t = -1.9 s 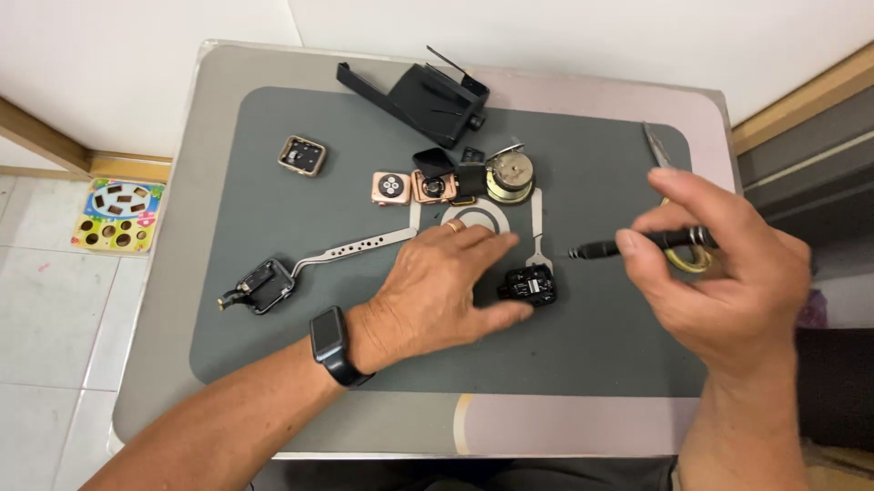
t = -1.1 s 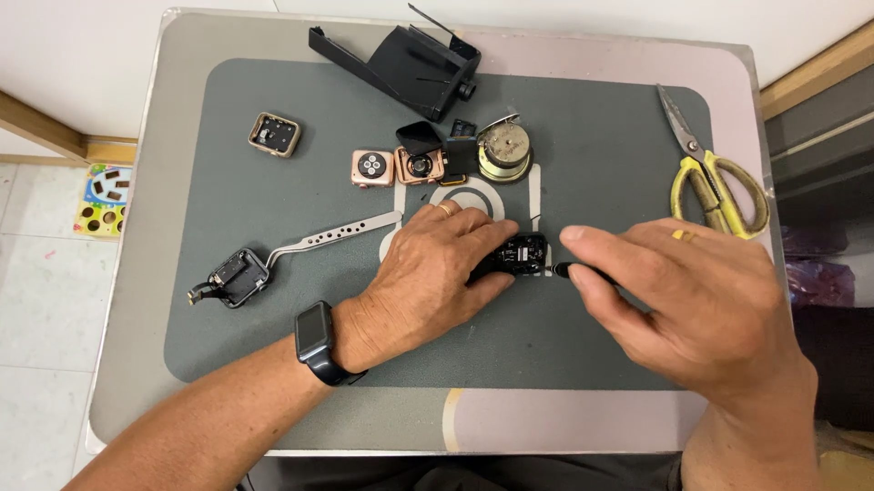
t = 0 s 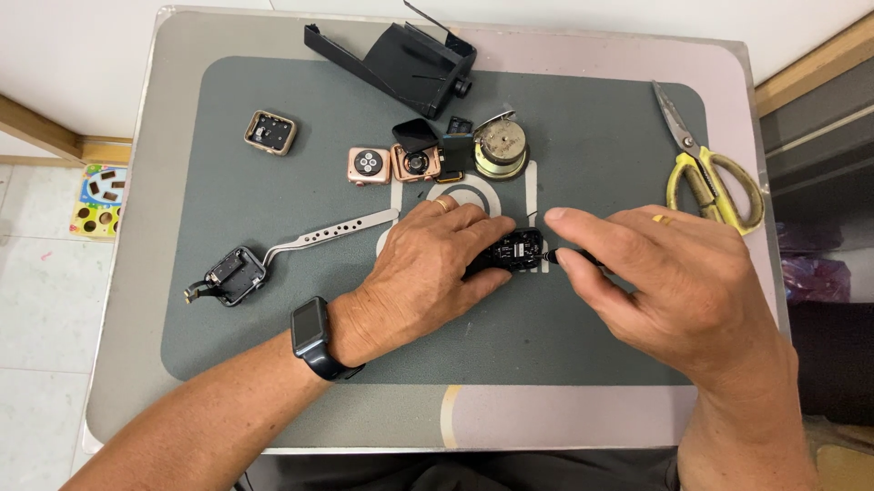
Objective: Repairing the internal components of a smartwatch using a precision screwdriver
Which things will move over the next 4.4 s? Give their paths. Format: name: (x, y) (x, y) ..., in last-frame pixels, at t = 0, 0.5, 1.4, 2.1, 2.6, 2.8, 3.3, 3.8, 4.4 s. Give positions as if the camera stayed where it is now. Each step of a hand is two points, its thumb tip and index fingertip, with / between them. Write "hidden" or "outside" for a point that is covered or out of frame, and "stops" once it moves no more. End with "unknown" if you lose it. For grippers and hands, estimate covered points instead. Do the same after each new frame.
black precision screwdriver: (587, 259) (585, 258) (565, 251) (577, 252) (585, 253) stops
right hand: (574, 235)/(565, 218) (564, 236)/(561, 220) (576, 241)/(532, 213) (572, 243)/(553, 215) (563, 258)/(559, 223) (567, 256)/(560, 230) (573, 256)/(565, 221) (579, 246)/(554, 218) (563, 235)/(552, 227)

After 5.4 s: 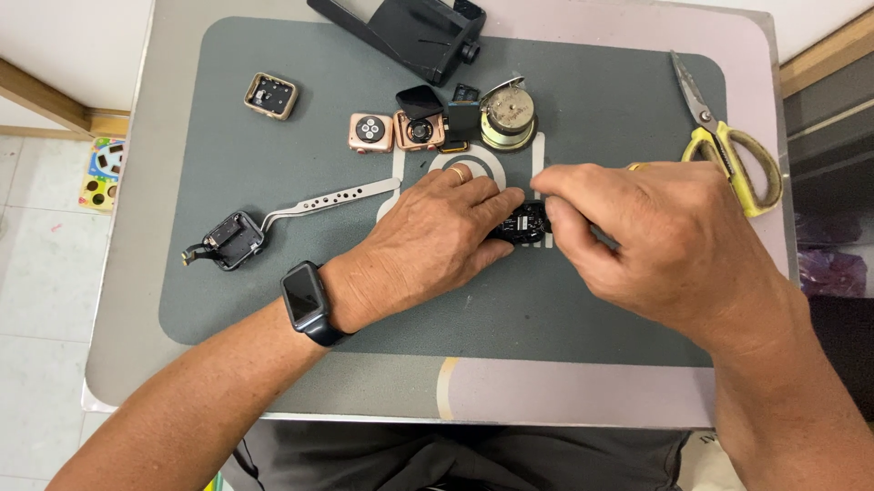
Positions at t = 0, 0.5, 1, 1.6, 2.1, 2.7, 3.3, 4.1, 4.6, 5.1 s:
black precision screwdriver: (595, 230) (592, 210) (597, 212) (563, 223) (559, 224) (602, 212) (584, 217) (578, 187) (579, 194) (593, 195)
right hand: (579, 187)/(551, 193) (570, 194)/(559, 168) (587, 210)/(568, 172) (602, 197)/(555, 173) (595, 193)/(555, 181) (577, 199)/(568, 168) (595, 198)/(547, 178) (565, 167)/(526, 137) (594, 174)/(536, 148) (563, 166)/(553, 162)

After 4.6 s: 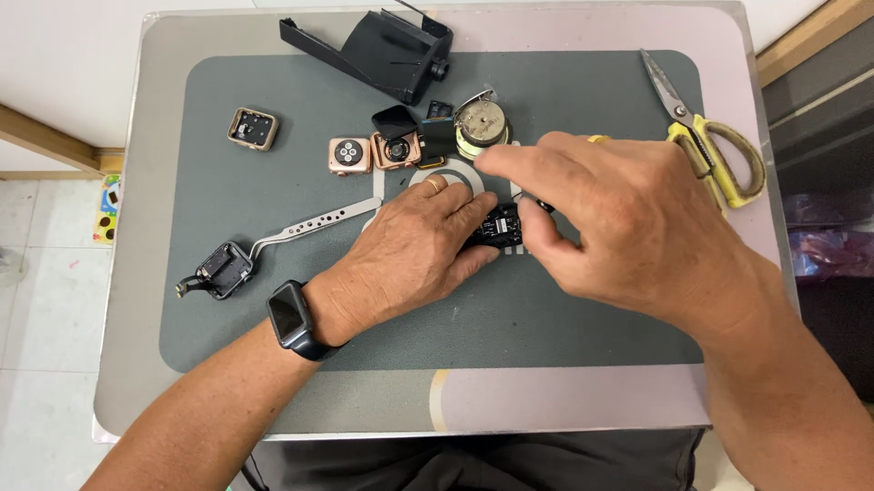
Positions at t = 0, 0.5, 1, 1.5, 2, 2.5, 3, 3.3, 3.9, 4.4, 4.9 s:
black precision screwdriver: (544, 205) (558, 204) (556, 209) (552, 200) (557, 202) (562, 205) (555, 207) (559, 203) (554, 204) (561, 202) (551, 199)
right hand: (557, 183)/(497, 163) (528, 178)/(516, 176) (538, 175)/(508, 182) (563, 196)/(504, 153) (537, 173)/(512, 166) (533, 176)/(525, 182) (563, 200)/(504, 173) (545, 186)/(505, 162) (551, 191)/(503, 164) (524, 175)/(521, 172) (542, 193)/(505, 153)

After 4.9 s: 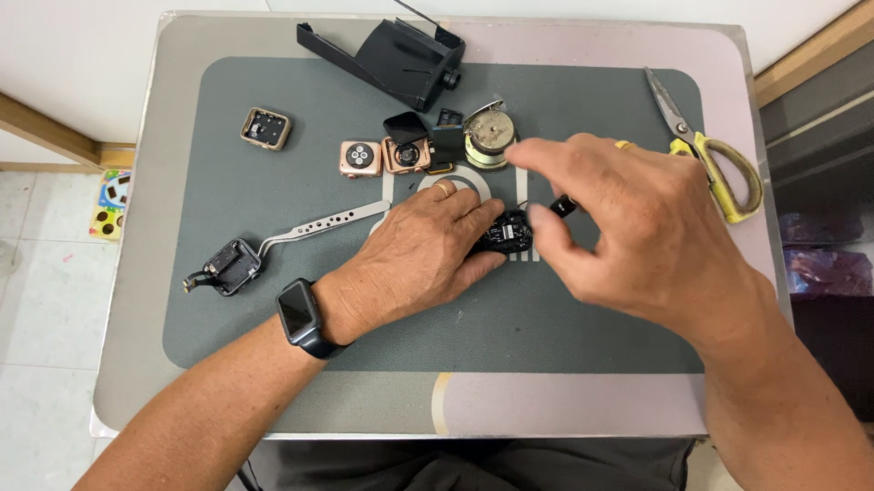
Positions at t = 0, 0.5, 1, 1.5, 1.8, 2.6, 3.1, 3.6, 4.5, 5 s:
right hand: (552, 200)/(518, 160) (569, 214)/(512, 176) (551, 186)/(530, 182) (538, 186)/(529, 182) (544, 183)/(533, 181) (540, 189)/(531, 183) (532, 188)/(536, 194) (550, 188)/(525, 179) (557, 207)/(511, 175) (536, 193)/(534, 185)

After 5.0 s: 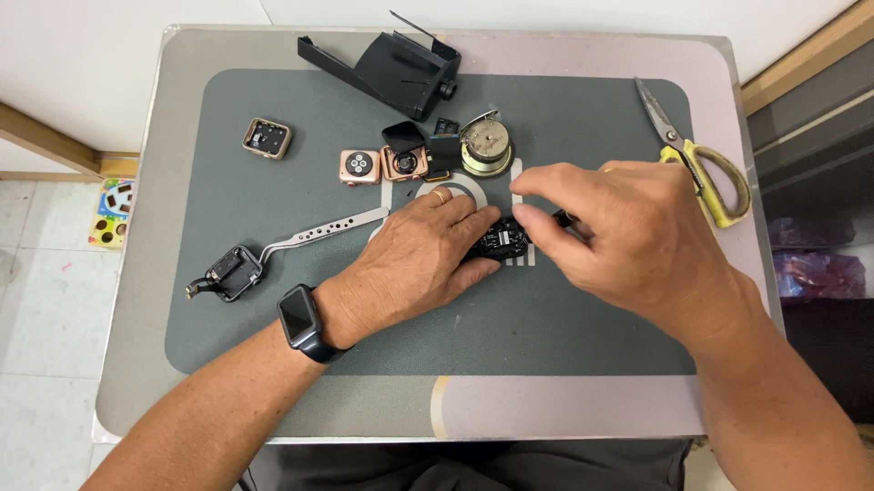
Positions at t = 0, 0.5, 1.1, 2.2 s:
black precision screwdriver: (563, 218) (554, 223) (554, 224) (547, 229)
right hand: (530, 200)/(527, 192) (534, 204)/(508, 191) (524, 205)/(508, 189) (536, 224)/(491, 193)

